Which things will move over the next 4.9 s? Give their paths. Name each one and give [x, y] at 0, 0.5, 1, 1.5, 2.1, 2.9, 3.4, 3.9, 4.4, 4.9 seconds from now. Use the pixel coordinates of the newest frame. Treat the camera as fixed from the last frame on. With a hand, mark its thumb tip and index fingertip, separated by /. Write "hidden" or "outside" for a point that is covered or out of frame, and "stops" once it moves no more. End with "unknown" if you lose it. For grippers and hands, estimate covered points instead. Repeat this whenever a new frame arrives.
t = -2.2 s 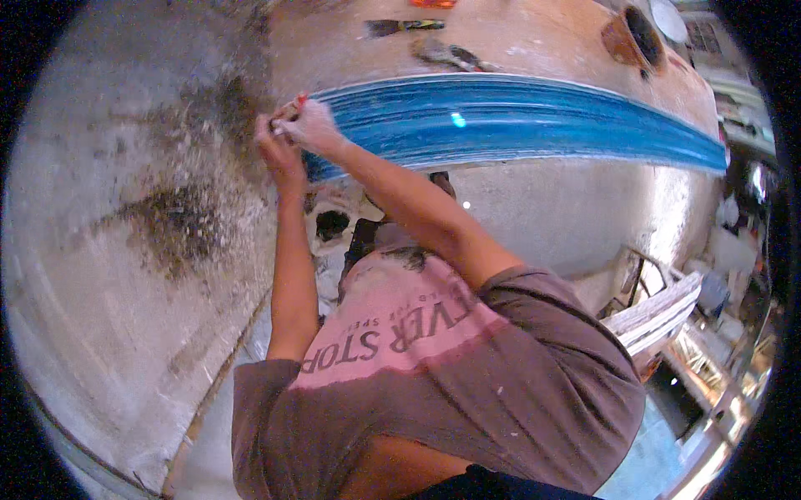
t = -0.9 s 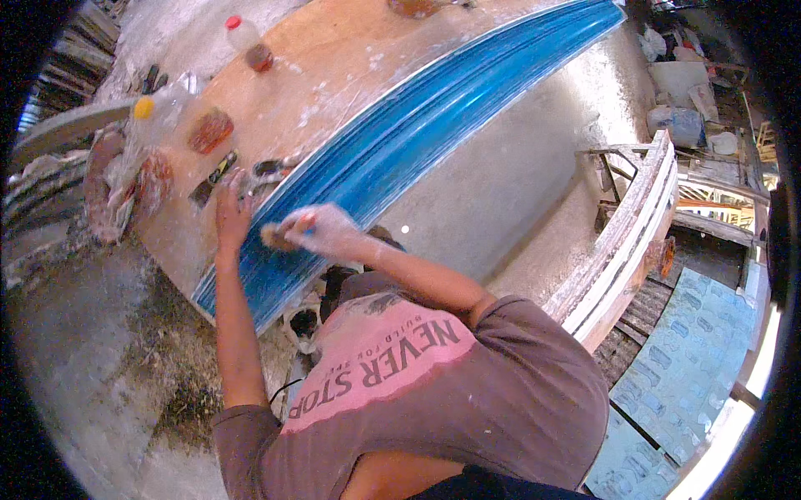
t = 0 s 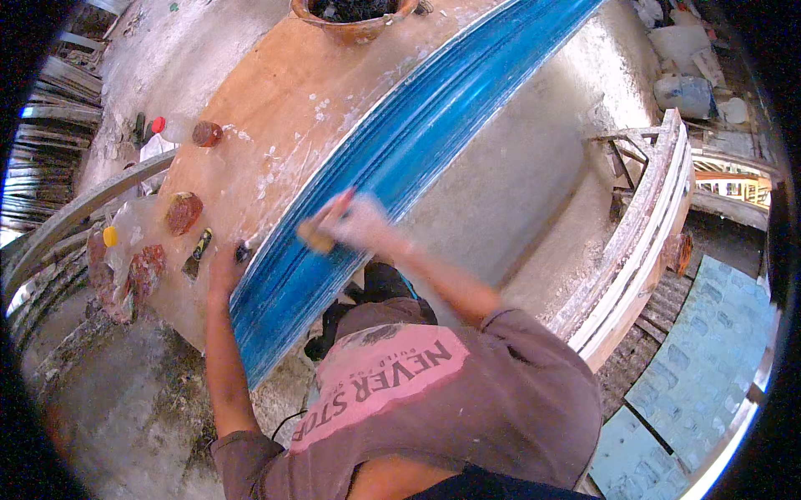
red-handled paintbrush: [324, 221] [371, 216] [559, 20] outside outside [685, 83] [715, 108] [705, 85] [691, 56] [671, 22]
scraper with plaster-crusted handle: [242, 251] [232, 231] [245, 168] outside outside [663, 11] [695, 49] [695, 49] [684, 34] [677, 29]
worn gray paintbrush: hidden hidden [290, 160] [512, 9] outside [652, 15] hidden hidden hidden hidden
left hand: [249, 258]/[241, 245] [235, 243]/[225, 240] [256, 159]/[252, 161] outside outside [657, 14]/[655, 13] [690, 50]/[689, 49] [691, 51]/[689, 50] [684, 40]/[680, 40] [673, 32]/[669, 34]
right hand: [331, 219]/[333, 217] [376, 208]/[387, 199] [541, 17]/[540, 21] outside outside [686, 78]/[684, 79] [716, 107]/[714, 109] [721, 119]/[722, 124] [686, 45]/[684, 43] [670, 21]/[665, 16]

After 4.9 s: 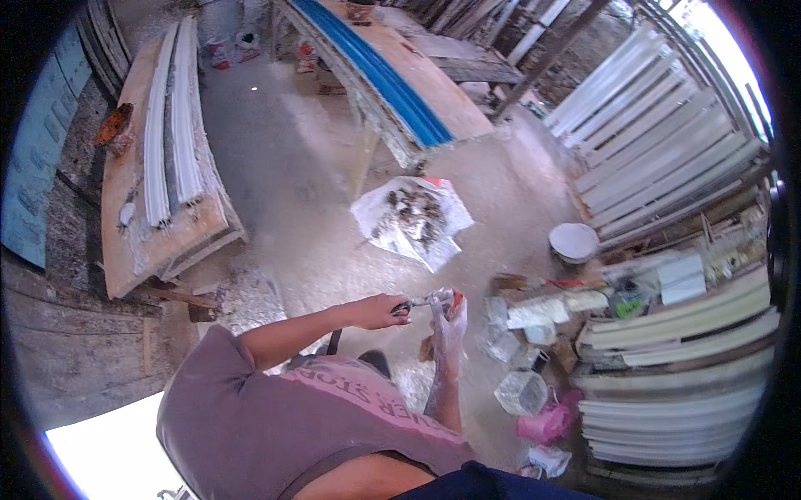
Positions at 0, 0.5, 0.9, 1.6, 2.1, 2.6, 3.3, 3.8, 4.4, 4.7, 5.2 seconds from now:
red-handled paintbrush: [441, 327] [415, 129] [363, 54] [301, 17] [331, 1] outside outside outside outside stops
scraper with plaster-crusted handle: [419, 302] [384, 130] [355, 51] [288, 12] [257, 2] outside outside outside outside outside outside
worn gray paintbrush: hidden hidden [291, 106] [295, 29] [332, 8] [337, 9] [337, 9] [337, 9] [337, 9] [337, 9] hidden
left hand: [409, 323]/[398, 314] [352, 155]/[349, 151] [278, 79]/[282, 83] [289, 11]/[291, 15] [257, 1]/[260, 1] outside outside outside outside outside outside
right hand: [437, 301]/[447, 294] [406, 124]/[409, 126] [353, 62]/[353, 63] [296, 27]/[300, 26] [331, 9]/[336, 7] outside outside outside outside outside outside

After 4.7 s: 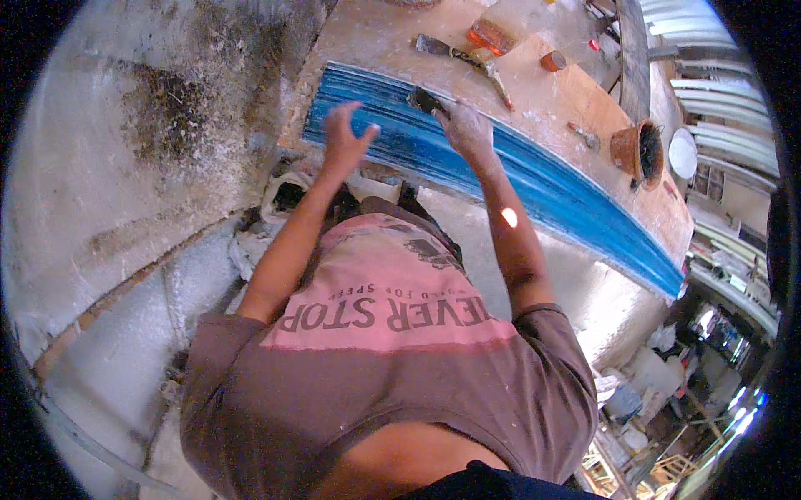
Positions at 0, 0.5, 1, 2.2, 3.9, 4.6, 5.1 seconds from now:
scraper with plaster-crusted handle: [432, 105] [419, 86] [412, 86] [403, 87] [362, 70] [351, 66] [349, 63]
left hand: [372, 124]/[354, 102] [335, 99]/[315, 93] stops
right hand: [434, 114]/[440, 105] [425, 82]/[429, 76] [413, 81]/[418, 72] [408, 82]/[412, 79] [362, 70]/[365, 57] [356, 70]/[351, 50] [353, 59]/[357, 51]

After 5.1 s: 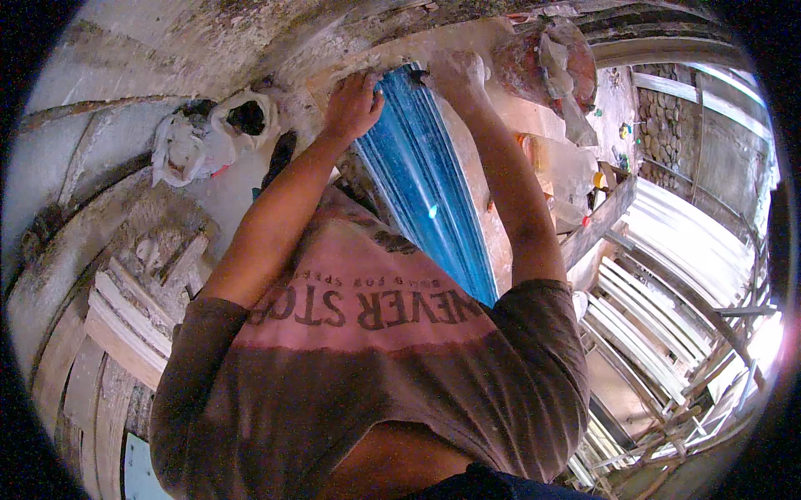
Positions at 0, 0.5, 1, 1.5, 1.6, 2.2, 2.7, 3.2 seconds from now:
scraper with plaster-crusted handle: [423, 75] [411, 69] [451, 125] [448, 167] [437, 150] [420, 116] [424, 120] [408, 93]
left hand: [378, 92]/[371, 74] [381, 93]/[375, 75] [386, 93]/[387, 72] [400, 133]/[412, 114] [384, 102]/[392, 80] [375, 79]/[367, 66] stops
right hand: [430, 76]/[438, 73] [421, 72]/[428, 67] [458, 139]/[459, 120] [441, 176]/[453, 159] [437, 168]/[442, 151] [427, 132]/[420, 120] [424, 117]/[418, 108] [411, 108]/[404, 99]

